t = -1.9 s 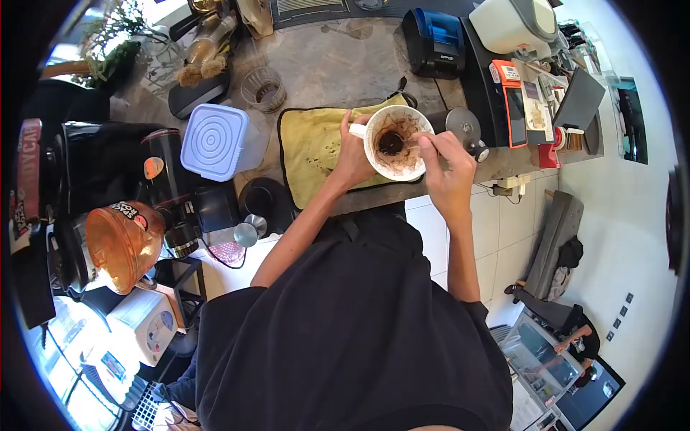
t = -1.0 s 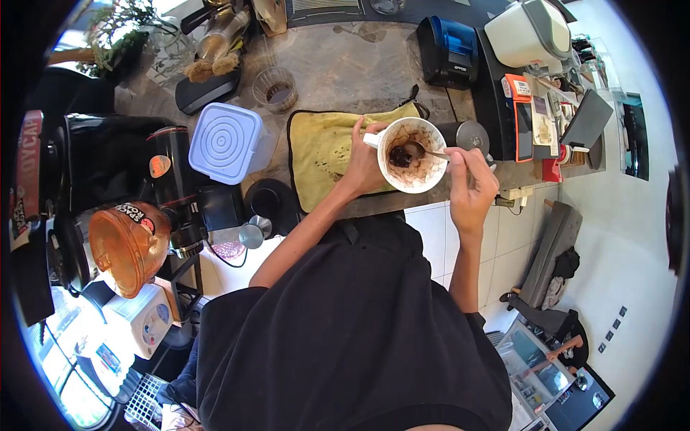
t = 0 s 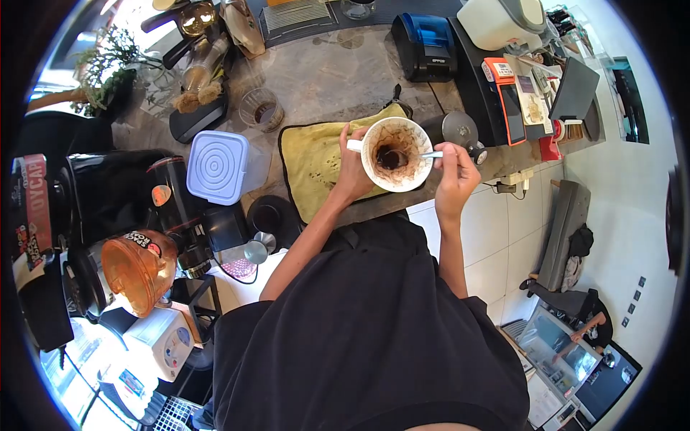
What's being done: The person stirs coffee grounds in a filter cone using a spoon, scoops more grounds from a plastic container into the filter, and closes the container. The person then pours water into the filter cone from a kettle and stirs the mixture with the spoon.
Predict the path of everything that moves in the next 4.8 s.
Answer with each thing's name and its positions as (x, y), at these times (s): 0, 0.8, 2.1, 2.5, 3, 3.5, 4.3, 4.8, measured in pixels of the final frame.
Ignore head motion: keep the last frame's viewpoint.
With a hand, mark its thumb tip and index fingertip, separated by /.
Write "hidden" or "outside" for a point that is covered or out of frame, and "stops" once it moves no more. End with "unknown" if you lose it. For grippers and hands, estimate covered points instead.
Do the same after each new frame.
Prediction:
white coffee filter cone: (397, 154) (394, 152) (393, 151) (392, 150) (389, 148) (392, 151) (392, 148) (396, 136)
metal spoon: (424, 156) (421, 156) (423, 155) (418, 155) (427, 153) (428, 151) (421, 147) (428, 135)
left hand: (393, 171)/(387, 137) (391, 173)/(367, 123) (398, 171)/(386, 135) (397, 169)/(383, 136) (386, 166)/(360, 124) (397, 170)/(382, 135) (401, 173)/(396, 135) (405, 169)/(405, 121)
right hand: (444, 147)/(433, 149) (441, 150)/(432, 148) (453, 145)/(438, 146) (438, 151)/(430, 148) (447, 150)/(439, 147) (450, 144)/(439, 144) (441, 131)/(428, 133) (450, 115)/(436, 119)

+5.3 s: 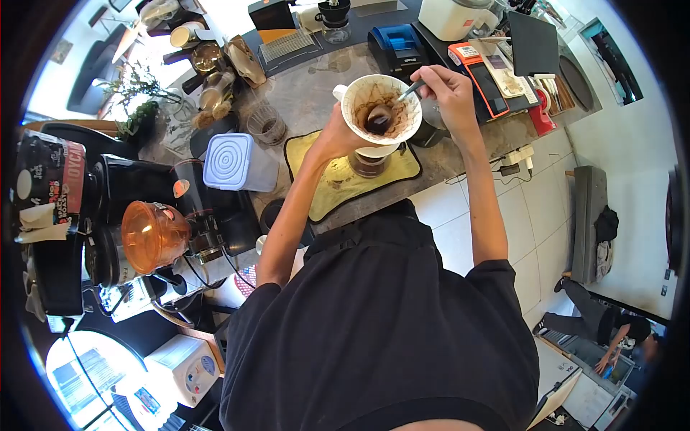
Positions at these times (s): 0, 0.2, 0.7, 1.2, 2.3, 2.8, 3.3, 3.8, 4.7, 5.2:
right hand: (421, 70)/(411, 80) (430, 71)/(419, 79) (443, 74)/(428, 81) (426, 79)/(414, 88) (428, 77)/(418, 82) (442, 77)/(428, 84) (434, 83)/(420, 89) (427, 88)/(417, 94) (447, 76)/(432, 82) (441, 81)/(427, 87)

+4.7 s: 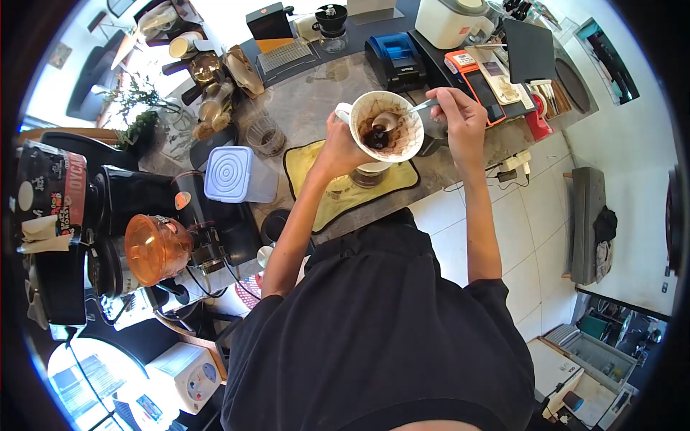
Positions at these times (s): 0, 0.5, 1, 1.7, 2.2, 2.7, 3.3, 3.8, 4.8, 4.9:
metal spoon: (413, 110) (410, 115) (405, 116) (408, 120) (426, 97) (408, 109) (417, 99) (411, 114) stops
left hand: (393, 154)/(384, 118) (391, 158)/(382, 120) (390, 154)/(381, 112) (386, 155)/(378, 127) (392, 153)/(382, 106) (396, 151)/(385, 109) (396, 151)/(386, 103) (390, 155)/(385, 117) stops
right hand: (443, 89)/(429, 94) (437, 93)/(424, 99) (424, 93)/(412, 99) (435, 101)/(422, 107) (464, 75)/(445, 78) (426, 86)/(415, 93) (441, 80)/(429, 83) (442, 91)/(429, 97) (453, 98)/(439, 101) (442, 97)/(430, 100)

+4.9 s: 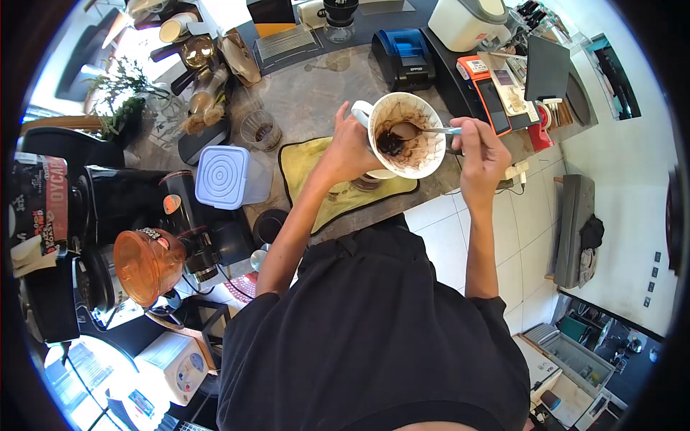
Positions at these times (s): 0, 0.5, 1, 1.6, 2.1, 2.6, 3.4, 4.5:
right hand: (467, 121)/(452, 121) (476, 120)/(459, 119) (452, 126)/(439, 127) (452, 126)/(440, 127) (479, 112)/(463, 111) (467, 113)/(450, 114) (478, 114)/(461, 114) (451, 115)/(438, 118)

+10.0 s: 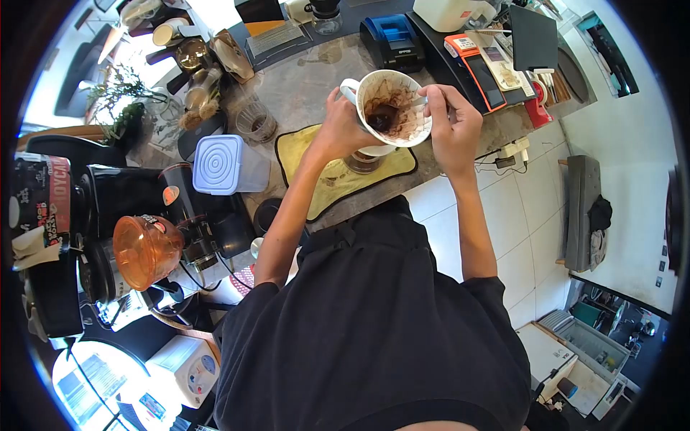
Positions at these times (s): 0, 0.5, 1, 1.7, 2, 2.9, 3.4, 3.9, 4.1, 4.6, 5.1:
metal spoon: (414, 102) (411, 106) (406, 97) (418, 107) (424, 102) (431, 105) (426, 98) (417, 104) (425, 101) (419, 92) (414, 94)
right hand: (429, 89)/(419, 95) (421, 89)/(412, 94) (417, 82)/(410, 89) (443, 90)/(430, 95) (467, 87)/(450, 88) (463, 90)/(449, 92) (465, 83)/(447, 85) (453, 87)/(438, 91) (455, 86)/(441, 89) (449, 74)/(433, 79) (448, 74)/(433, 80)

